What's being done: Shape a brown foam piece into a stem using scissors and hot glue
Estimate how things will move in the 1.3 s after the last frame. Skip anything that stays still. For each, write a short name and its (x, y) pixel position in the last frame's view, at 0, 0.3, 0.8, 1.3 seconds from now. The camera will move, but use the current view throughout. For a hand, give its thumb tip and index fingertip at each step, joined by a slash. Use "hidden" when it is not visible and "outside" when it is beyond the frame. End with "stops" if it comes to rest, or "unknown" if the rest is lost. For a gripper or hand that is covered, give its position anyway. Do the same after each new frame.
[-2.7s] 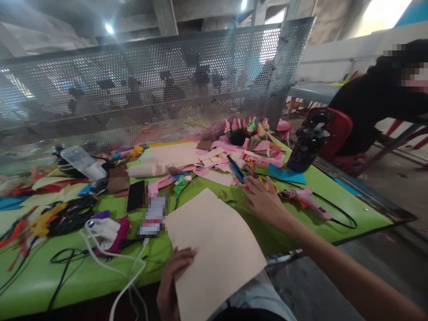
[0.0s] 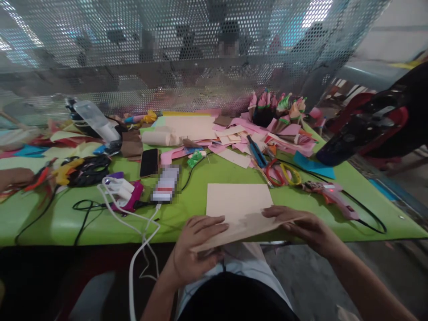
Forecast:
left hand: (223, 255)/(228, 229) (214, 222)/(215, 228) (215, 214)/(212, 194) (215, 211)/(216, 197)
right hand: (283, 227)/(273, 228) (277, 216)/(271, 214) (275, 217)/(268, 208) (275, 213)/(269, 206)

